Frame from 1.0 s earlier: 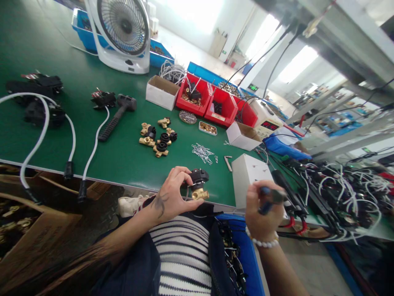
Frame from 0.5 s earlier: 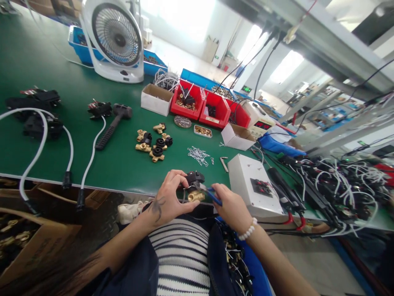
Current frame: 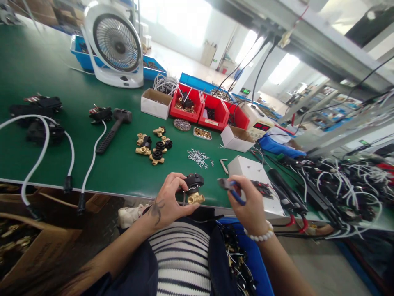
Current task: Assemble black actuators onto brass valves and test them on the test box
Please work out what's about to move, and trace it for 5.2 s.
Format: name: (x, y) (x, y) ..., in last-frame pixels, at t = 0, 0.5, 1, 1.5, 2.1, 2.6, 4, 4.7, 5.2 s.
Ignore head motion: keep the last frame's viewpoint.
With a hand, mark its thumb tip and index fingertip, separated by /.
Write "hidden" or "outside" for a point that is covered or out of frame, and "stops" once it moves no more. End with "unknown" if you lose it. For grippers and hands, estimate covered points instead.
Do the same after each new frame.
blue-handled pliers: (232, 187) (217, 193) (208, 180) (209, 178) (254, 183) (210, 196) (244, 193) (228, 189) (212, 186)
right hand: (230, 187)/(225, 183) (224, 192)/(219, 188) (197, 190)/(196, 177) (196, 190)/(197, 179) (232, 182)/(231, 178) (224, 194)/(217, 190) (233, 186)/(227, 182) (225, 188)/(218, 184) (207, 189)/(213, 176)

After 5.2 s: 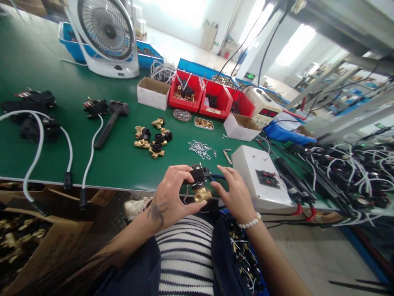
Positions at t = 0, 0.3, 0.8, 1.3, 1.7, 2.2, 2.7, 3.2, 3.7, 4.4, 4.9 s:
blue-handled pliers: (215, 177) (216, 178) (218, 182) (222, 189) stops
black actuator with brass valve: (199, 181) (208, 184) (210, 188) (202, 188) (213, 203) (216, 207) (212, 204) (214, 202) (213, 202) (210, 199) (210, 198)
left hand: (202, 198)/(194, 183) (214, 212)/(205, 189) (201, 197)/(206, 200) (203, 183)/(198, 176) (207, 189)/(211, 182) (204, 188)/(214, 188) (222, 228)/(210, 185) (202, 184)/(213, 180) (198, 181)/(214, 179) (194, 178)/(213, 180) (195, 177)/(213, 177)
right hand: (210, 180)/(216, 167) (212, 188)/(210, 164) (215, 193)/(219, 173) (257, 151)/(259, 145) (248, 153)/(248, 151) (250, 148)/(252, 152) (252, 144)/(254, 155) stops

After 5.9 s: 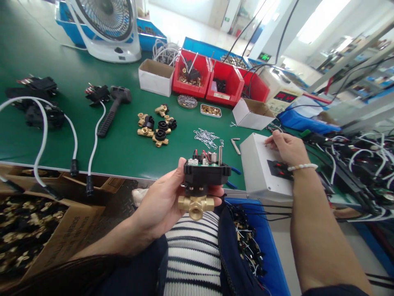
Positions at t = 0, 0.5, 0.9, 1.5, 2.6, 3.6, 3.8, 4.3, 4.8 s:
black actuator with brass valve: (204, 181) (205, 183) (205, 181) (204, 179) (203, 177) (179, 184) (188, 179) (207, 183) (211, 183)
left hand: (187, 165)/(212, 177) (195, 163)/(211, 164) (184, 161)/(213, 162) (185, 159)/(212, 164) (183, 161)/(210, 171) (195, 171)/(212, 177) (193, 166)/(218, 173) (209, 174)/(210, 163) (203, 169)/(208, 165)
right hand: (270, 126)/(266, 143) (270, 130)/(266, 141) (266, 136)/(266, 141) (266, 138)/(266, 141) (264, 138)/(267, 141) (263, 140)/(265, 141) (264, 139)/(266, 141) (302, 134)/(300, 133) (224, 204)/(212, 197)

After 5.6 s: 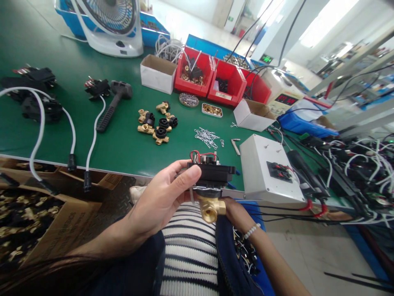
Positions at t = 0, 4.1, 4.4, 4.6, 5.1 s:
black actuator with white cable: (97, 87) (97, 87) (91, 101) (93, 123) (99, 127)
white test cable with black connector: hidden hidden (289, 230) (303, 229) (310, 231)
left hand: (203, 163)/(207, 162) (97, 161)/(107, 159) (153, 161)/(157, 160) (193, 184)/(198, 178) (213, 199)/(212, 195)

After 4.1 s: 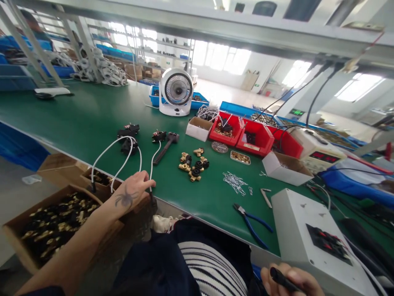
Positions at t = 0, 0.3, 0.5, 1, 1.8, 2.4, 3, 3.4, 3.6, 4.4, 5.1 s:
black actuator with white cable: (159, 136) (159, 148) (165, 165) (177, 173) (180, 175) (162, 165) (164, 165) (233, 221) (249, 240) (237, 236) (235, 213)
brass valve with black collar: (195, 174) (195, 174) (195, 174) (195, 174) (195, 174) (195, 174) (195, 174) (195, 174) (195, 174) (195, 174) (220, 204)
white test cable with black connector: hidden outside outside outside outside (316, 292) stops
left hand: (148, 186)/(154, 186) (191, 197)/(193, 197) (225, 226)/(228, 222) (242, 246)/(241, 242) (244, 245)/(240, 241) (180, 173)/(172, 164) (173, 167)/(160, 154) (225, 240)/(227, 196) (241, 269)/(245, 214) (229, 224)/(226, 224) (228, 216)/(223, 188)

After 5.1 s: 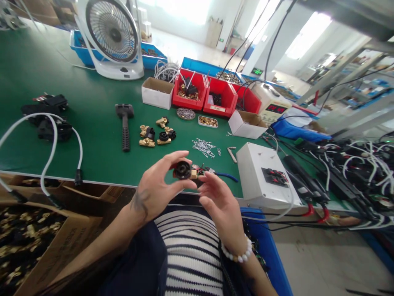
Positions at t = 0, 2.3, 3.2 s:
black actuator with white cable: (202, 175) (202, 175) (205, 167)
brass valve with black collar: (185, 171) (230, 188) (206, 201)
right hand: (201, 195)/(204, 174) (236, 189)/(227, 180) (215, 207)/(208, 187)

